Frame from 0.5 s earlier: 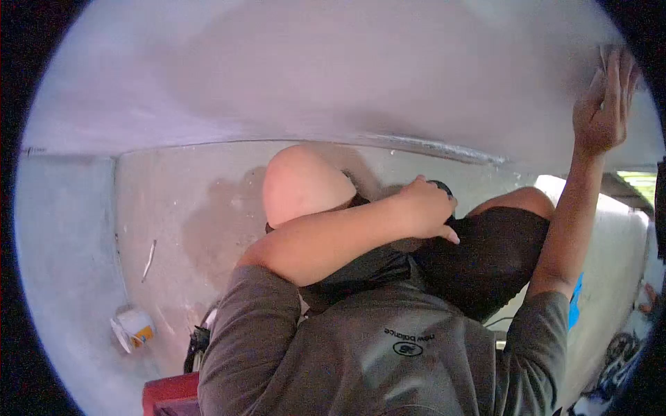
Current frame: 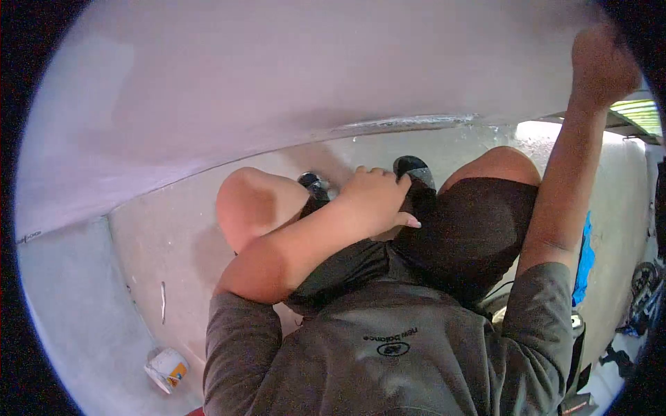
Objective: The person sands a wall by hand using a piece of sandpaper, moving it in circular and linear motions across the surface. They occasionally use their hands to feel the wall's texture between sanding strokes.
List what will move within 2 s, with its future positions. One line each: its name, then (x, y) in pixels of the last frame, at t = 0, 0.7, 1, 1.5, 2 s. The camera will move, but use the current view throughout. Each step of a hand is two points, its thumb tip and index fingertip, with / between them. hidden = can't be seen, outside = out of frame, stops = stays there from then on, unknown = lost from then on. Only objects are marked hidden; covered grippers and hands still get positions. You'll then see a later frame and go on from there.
piece of gray sandpaper: hidden (618, 63) hidden hidden (632, 84)
left hand: (412, 224)/(398, 182) (408, 212)/(397, 166) (416, 204)/(408, 157) (422, 206)/(413, 164) (420, 207)/(408, 158)

